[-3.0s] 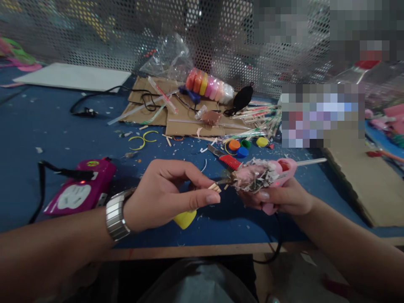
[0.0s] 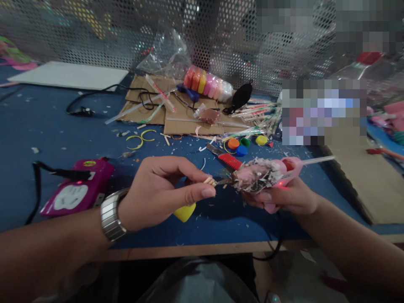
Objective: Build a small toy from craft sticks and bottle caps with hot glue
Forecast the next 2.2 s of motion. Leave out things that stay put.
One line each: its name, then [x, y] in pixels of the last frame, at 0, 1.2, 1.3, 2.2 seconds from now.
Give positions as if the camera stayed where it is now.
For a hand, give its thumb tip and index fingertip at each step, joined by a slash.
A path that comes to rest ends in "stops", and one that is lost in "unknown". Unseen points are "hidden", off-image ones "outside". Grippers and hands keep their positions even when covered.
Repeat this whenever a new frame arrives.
pink hot glue gun: [266, 175] [273, 142] [267, 144] [256, 151]
craft stick toy with yellow cap: [193, 203] [200, 180] [202, 180] [197, 195]
left hand: [218, 192]/[207, 186] [217, 166]/[208, 166] [217, 165]/[211, 165] [185, 135]/[185, 157]
right hand: [257, 197]/[236, 184] [251, 155]/[248, 161] [246, 156]/[246, 162] [239, 164]/[246, 164]

